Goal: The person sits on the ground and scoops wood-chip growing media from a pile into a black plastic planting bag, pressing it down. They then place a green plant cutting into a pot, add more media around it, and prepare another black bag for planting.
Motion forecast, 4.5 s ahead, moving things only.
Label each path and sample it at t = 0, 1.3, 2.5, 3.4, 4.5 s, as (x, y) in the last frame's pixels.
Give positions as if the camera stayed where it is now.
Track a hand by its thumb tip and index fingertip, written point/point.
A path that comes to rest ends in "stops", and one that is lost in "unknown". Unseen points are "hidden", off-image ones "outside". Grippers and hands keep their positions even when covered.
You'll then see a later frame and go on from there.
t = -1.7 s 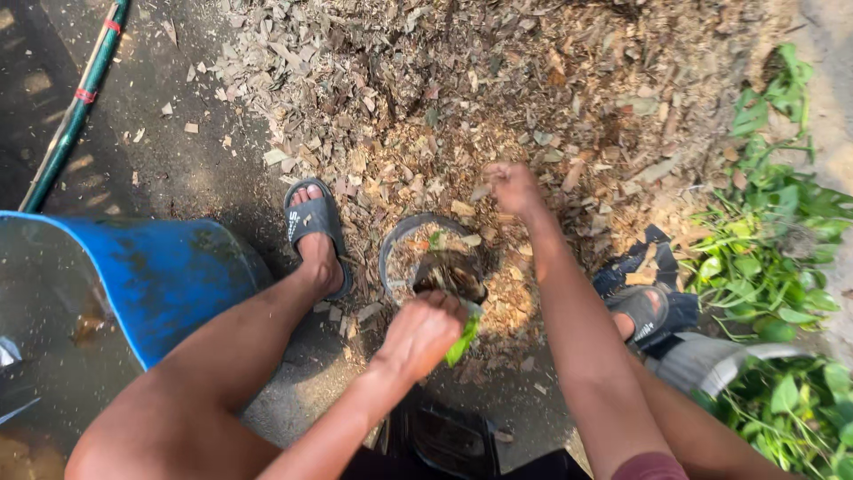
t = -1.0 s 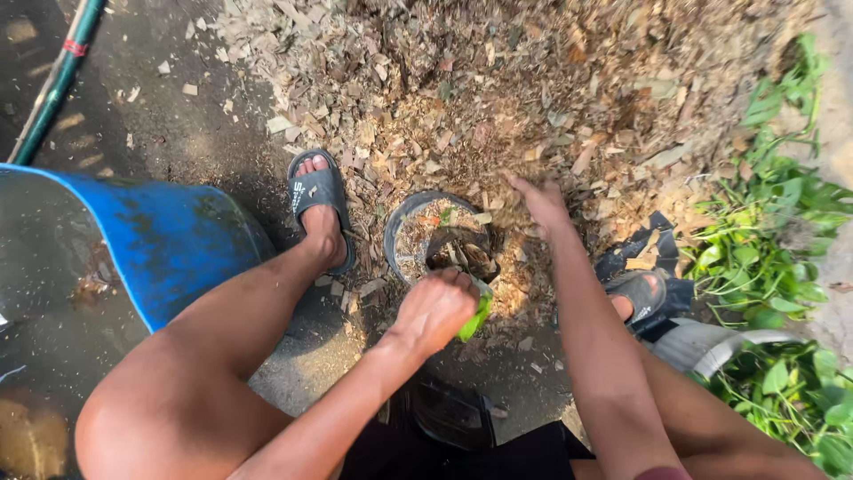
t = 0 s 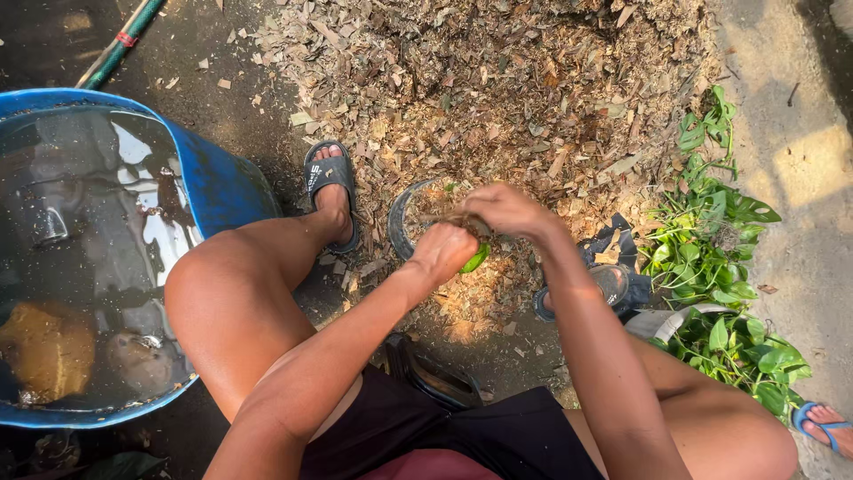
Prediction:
black planting bag with wood chips: (464, 225) hidden (446, 221) (457, 224) (460, 230)
green plant cutting: (476, 257) (462, 217) (442, 239) (453, 197) (463, 211)
left hand: (447, 245)/(452, 249) (443, 217)/(451, 215) (418, 240)/(442, 225) (430, 202)/(438, 199) (446, 203)/(449, 206)
right hand: (460, 208)/(462, 226) (468, 238)/(465, 236) (450, 194)/(478, 182) (473, 220)/(486, 191) (455, 253)/(462, 251)

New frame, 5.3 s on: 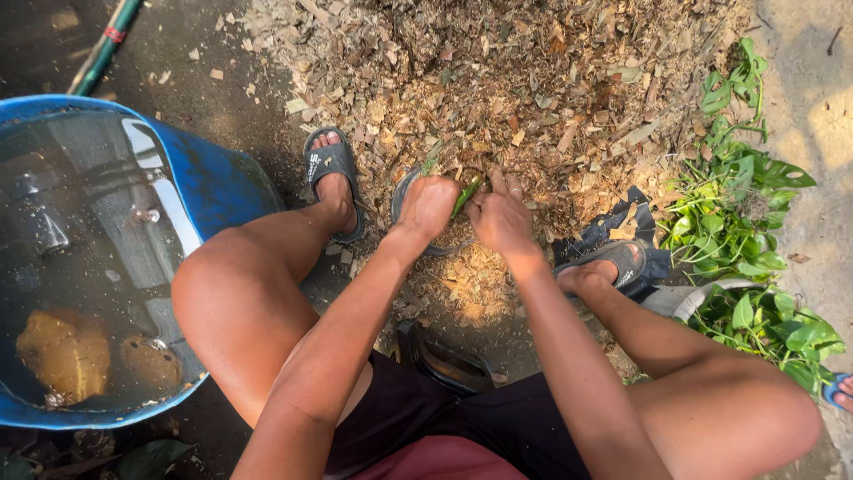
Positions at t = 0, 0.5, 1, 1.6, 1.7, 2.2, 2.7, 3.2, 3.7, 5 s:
green plant cutting: (465, 197) (478, 197) (473, 193) (477, 192) (477, 193) (462, 216) (460, 253) (462, 239) (454, 182) (468, 185)
left hand: (438, 193)/(447, 195) (457, 192)/(460, 196) (452, 187)/(454, 191) (456, 191)/(457, 193) (454, 191)/(458, 193) (434, 214)/(442, 217) (440, 247)/(451, 231) (442, 240)/(453, 229) (434, 200)/(443, 188) (442, 193)/(457, 190)
right hand: (474, 208)/(476, 209) (484, 236)/(475, 216) (479, 233)/(471, 218) (465, 218)/(470, 221) (460, 218)/(466, 218) (500, 216)/(497, 213) (443, 154)/(478, 127) (485, 174)/(495, 164) (489, 193)/(511, 151) (482, 202)/(481, 191)

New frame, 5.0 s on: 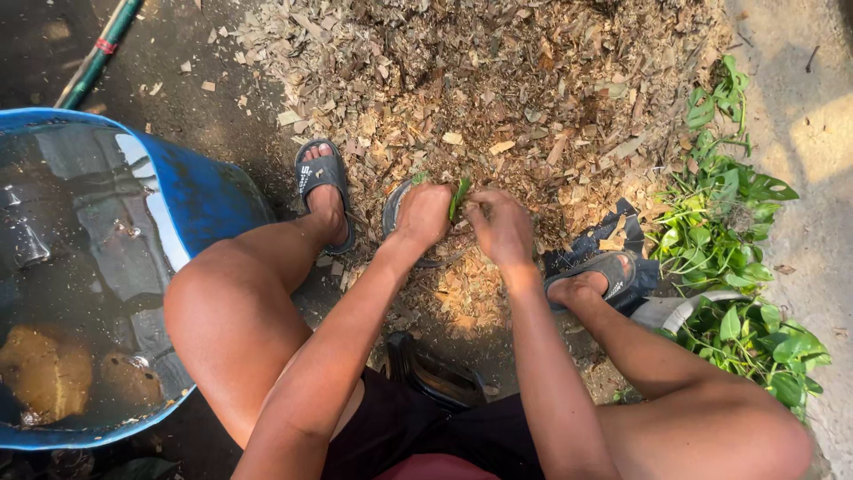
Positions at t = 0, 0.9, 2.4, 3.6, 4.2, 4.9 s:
black planting bag with wood chips: (458, 217) (466, 222) (444, 217) (453, 228) (456, 217) (440, 226)
green plant cutting: (458, 197) (465, 218) (453, 207) (447, 292) (448, 272) (440, 300)
left hand: (433, 204)/(448, 202) (442, 208)/(455, 213) (421, 232)/(415, 217) (453, 242)/(456, 217) (446, 222)/(443, 206) (434, 244)/(443, 225)
right hand: (472, 214)/(472, 203) (478, 216)/(471, 205) (466, 227)/(470, 226) (466, 242)/(471, 213) (457, 222)/(471, 197) (448, 239)/(454, 213)

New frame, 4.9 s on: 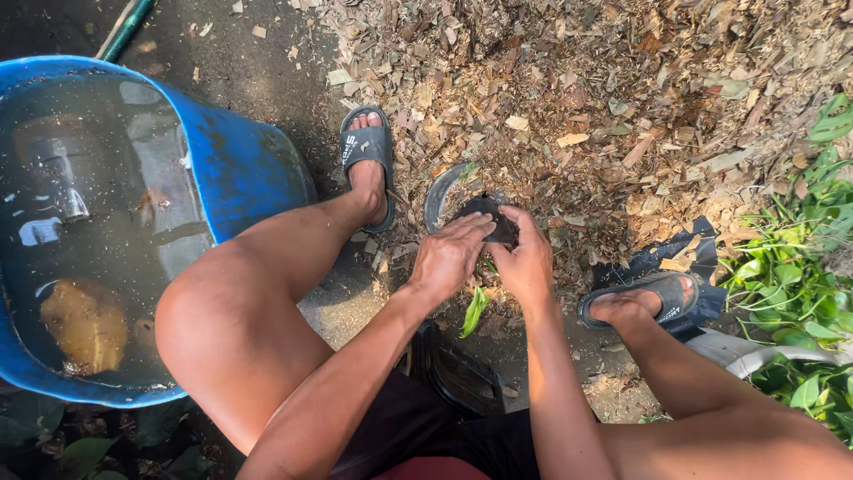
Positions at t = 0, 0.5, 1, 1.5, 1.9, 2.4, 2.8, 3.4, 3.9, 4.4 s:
black planting bag with wood chips: (486, 227) (497, 226) (510, 224) (497, 235) (499, 226) (483, 224) (483, 224) (483, 224) (479, 207) (496, 208)
green plant cutting: (475, 309) (498, 276) (534, 270) (505, 302) (528, 275) (460, 267) (460, 267) (460, 267) (463, 199) (474, 196)
left hand: (477, 244)/(490, 225) (492, 208)/(472, 197) (492, 202)/(486, 188) (486, 236)/(497, 222) (483, 204)/(485, 189) (443, 205)/(447, 191) (489, 286)/(444, 239) (470, 249)/(441, 204) (484, 230)/(473, 192) (488, 205)/(487, 182)
right hand: (493, 238)/(505, 212) (513, 226)/(521, 209) (523, 226)/(529, 203) (492, 239)/(510, 216) (510, 226)/(522, 224) (557, 228)/(538, 237) (524, 220)/(528, 237) (520, 199)/(516, 173) (533, 264)/(530, 239) (554, 232)/(572, 208)

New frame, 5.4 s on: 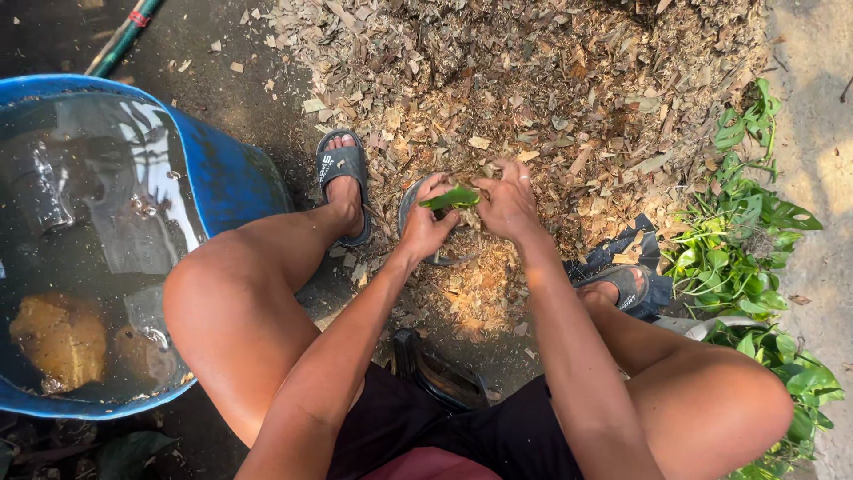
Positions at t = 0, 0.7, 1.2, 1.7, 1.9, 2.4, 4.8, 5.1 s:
black planting bag with wood chips: (460, 203) (468, 210) (469, 208) (464, 213) (464, 220) (554, 183) outside outside
green plant cutting: (450, 199) (458, 197) (460, 200) (456, 197) (439, 197) (567, 126) outside outside
left hand: (465, 211)/(465, 186) (462, 207)/(467, 174) (462, 205)/(467, 178) (463, 214)/(441, 157) (462, 207)/(437, 173) (504, 131)/(561, 137) (571, 91)/(581, 116) (576, 124)/(569, 134)
right hand: (476, 194)/(471, 180) (475, 210)/(477, 208) (484, 200)/(475, 189) (482, 205)/(495, 215) (484, 199)/(478, 200) (617, 162)/(603, 178) outside outside

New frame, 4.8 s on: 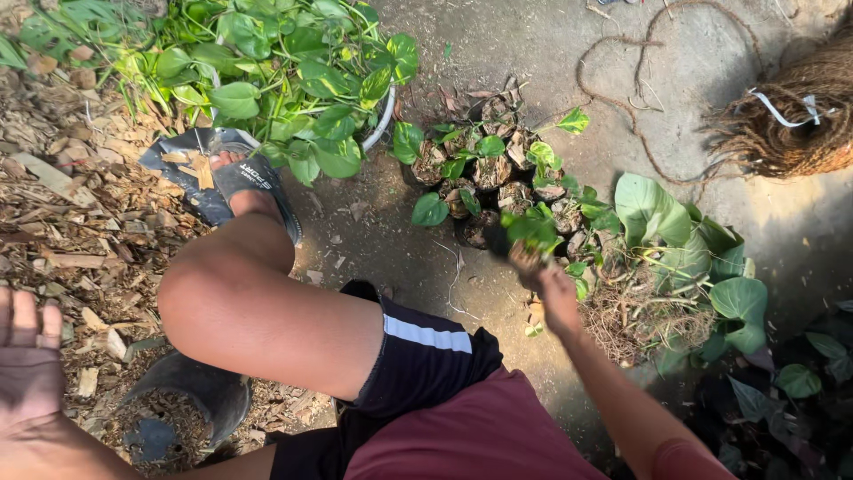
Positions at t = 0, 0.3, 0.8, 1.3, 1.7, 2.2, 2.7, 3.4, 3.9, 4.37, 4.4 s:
black planting bag with wood chips: (517, 247) (498, 299) (501, 265) (501, 265) (501, 265) hidden hidden hidden hidden hidden hidden
green plant cutting: (532, 229) (496, 276) (504, 241) (504, 241) (504, 241) hidden hidden hidden hidden hidden hidden
flat empty black planting bag: (169, 156) (169, 156) (169, 156) (169, 156) (169, 156) (169, 156) (169, 156) (169, 156) (174, 161) (68, 211) (54, 216)
left hand: outside outside/(21, 316) (60, 318)/(63, 316) (63, 310)/(85, 303) (115, 357)/(71, 336) (121, 472)/(64, 467) outside outside (112, 479)/(40, 473) (108, 421)/(51, 420) (103, 415)/(48, 415)
right hand: (541, 271)/(532, 272) (506, 314)/(502, 312) (497, 269)/(491, 269) (475, 271)/(454, 288) (405, 284)/(412, 280) (312, 180)/(308, 172) (49, 201)/(26, 181) (218, 229)/(199, 210) (188, 203)/(187, 191) (24, 188)/(2, 187) (2, 192)/outside

